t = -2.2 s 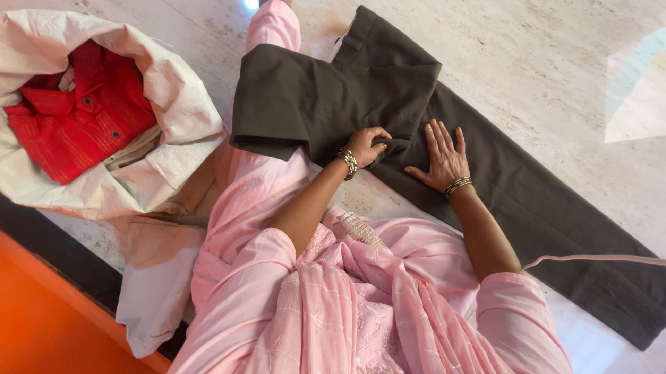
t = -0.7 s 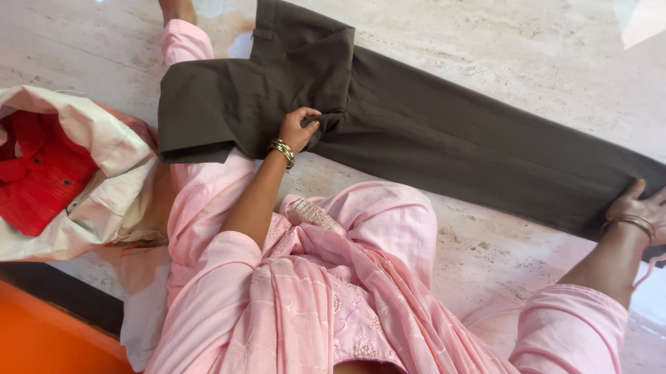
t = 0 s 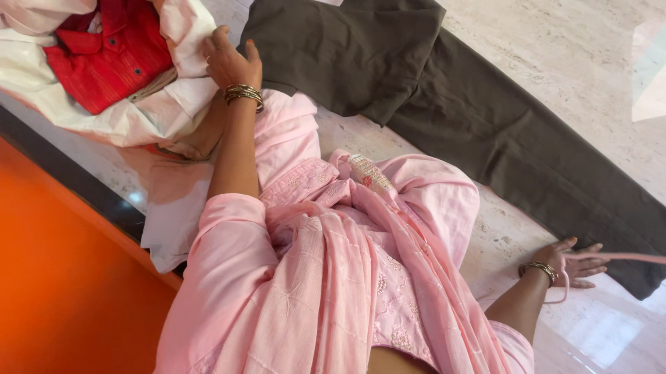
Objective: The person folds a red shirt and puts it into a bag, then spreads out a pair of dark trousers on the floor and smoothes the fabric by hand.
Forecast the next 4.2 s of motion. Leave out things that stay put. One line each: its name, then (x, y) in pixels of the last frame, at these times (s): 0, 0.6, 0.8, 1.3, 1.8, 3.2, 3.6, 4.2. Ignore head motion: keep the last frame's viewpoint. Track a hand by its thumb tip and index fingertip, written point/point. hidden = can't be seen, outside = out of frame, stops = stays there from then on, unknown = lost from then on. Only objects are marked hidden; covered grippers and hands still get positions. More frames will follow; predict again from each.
dark olive trousers: (458, 109) (467, 111) (477, 119) (493, 136) (488, 131) (494, 143) (493, 132) (476, 127)
left hand: (250, 40)/(231, 32) (297, 1)/(286, 18) (488, 52)/(477, 56) (397, 128)/(402, 111) (377, 130)/(385, 103) (403, 143)/(407, 142) (438, 149)/(438, 135) (399, 78)/(394, 50)
right hand: (575, 236)/(603, 246) (575, 236)/(602, 241) (574, 234)/(601, 238) (573, 246)/(601, 252) (457, 171)/(471, 151) (643, 292)/(644, 300) (601, 222)/(648, 241) (581, 181)/(612, 195)

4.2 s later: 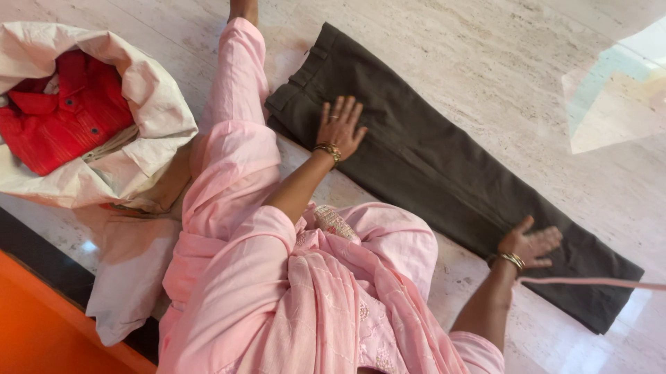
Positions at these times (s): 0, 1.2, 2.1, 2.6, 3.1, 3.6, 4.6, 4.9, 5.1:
left hand: (365, 128)/(358, 102) (335, 148)/(330, 125) (350, 148)/(345, 123) (392, 161)/(396, 133) (398, 140)/(396, 111) (360, 130)/(354, 103) (379, 150)/(375, 121) (325, 123)/(314, 98) (356, 137)/(350, 109)
right hand: (530, 217)/(557, 228) (508, 249)/(534, 253) (510, 230)/(535, 238) (492, 208)/(524, 207) (520, 212)/(553, 218) (546, 246)/(580, 261) (490, 205)/(522, 206) (534, 243)/(565, 253) (535, 243)/(563, 258)

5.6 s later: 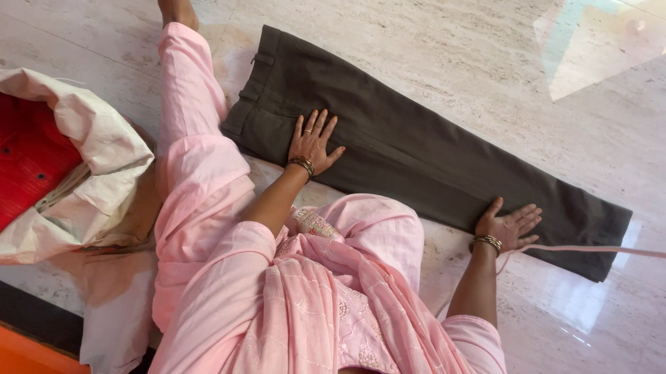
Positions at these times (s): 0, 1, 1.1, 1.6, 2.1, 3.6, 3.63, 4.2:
left hand: (342, 149)/(334, 117) (318, 131)/(312, 106) (310, 127)/(301, 102) (303, 134)/(283, 112) (316, 132)/(300, 106) (393, 163)/(395, 131) stops
right hand: (499, 198)/(534, 205) (511, 212)/(545, 223) (515, 213)/(547, 227) (462, 188)/(498, 188) (495, 191)/(529, 196) (502, 174)/(536, 178) (509, 177)/(543, 182) (585, 219)/(618, 234)

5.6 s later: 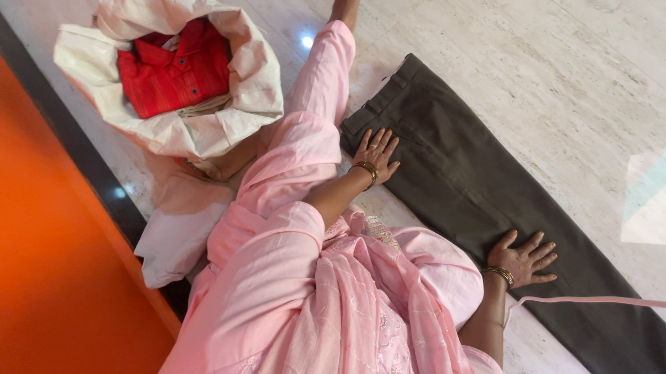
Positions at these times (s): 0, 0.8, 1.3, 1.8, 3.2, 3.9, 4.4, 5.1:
dark olive trousers: (489, 197) (482, 190) (494, 197) (490, 201) (494, 217) (493, 207) (501, 207) (504, 206)
left hand: (397, 164)/(395, 137) (396, 163)/(394, 136) (434, 186)/(437, 155) (394, 140)/(396, 115) (380, 143)/(366, 112) (376, 145)/(364, 152) (373, 142)/(367, 151) (378, 135)/(375, 136)
right hand: (513, 231)/(543, 233) (511, 229)/(541, 233) (513, 230)/(544, 232) (513, 233)/(543, 235) (546, 307)/(591, 314) (541, 325)/(561, 343) (611, 349)/(608, 372) (624, 342)/(600, 338)

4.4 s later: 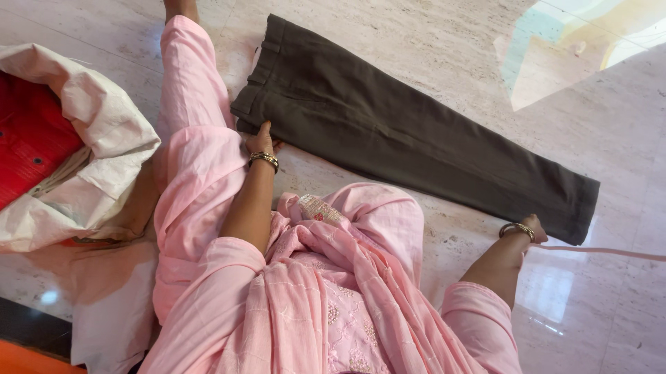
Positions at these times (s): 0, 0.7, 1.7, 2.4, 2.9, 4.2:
dark olive trousers: (408, 130) (407, 129) (402, 120) (401, 117) (400, 131) (406, 149)
left hand: (269, 118)/(269, 129) (267, 109)/(266, 111) (331, 111)/(316, 89) (323, 129)/(311, 102) (323, 136)/(319, 111) (394, 132)/(404, 110)
right hand: (532, 210)/(536, 229) (538, 201)/(521, 206) (530, 175)/(546, 181) (519, 164)/(547, 185) (545, 233)/(563, 233) (462, 170)/(484, 167)

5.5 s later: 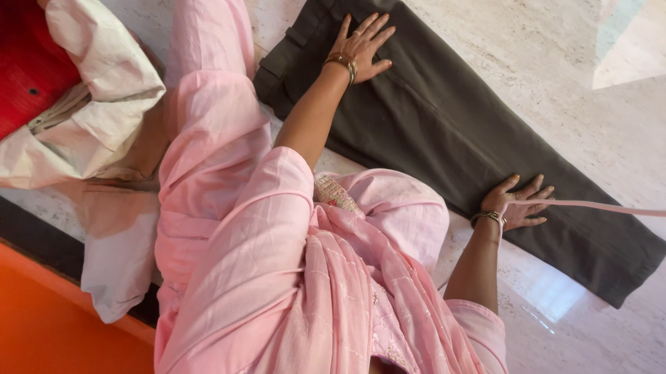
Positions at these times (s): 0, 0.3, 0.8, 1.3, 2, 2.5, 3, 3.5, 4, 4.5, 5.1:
dark olive trousers: (453, 135) (453, 133) (438, 132) (435, 129) (442, 126) (435, 124) (431, 122) (431, 122) (437, 120) (435, 119) (446, 135)
left hand: (390, 59)/(393, 24) (302, 52)/(288, 50) (283, 64)/(274, 63) (281, 61)/(255, 52) (283, 59)/(284, 67) (268, 70)/(236, 63) (332, 120)/(322, 87) (329, 124)/(318, 90) (329, 122)/(318, 88) (335, 120)/(323, 85) (419, 140)/(428, 108)
right hand: (515, 176)/(542, 178) (515, 172)/(543, 176) (471, 184)/(498, 181) unknown

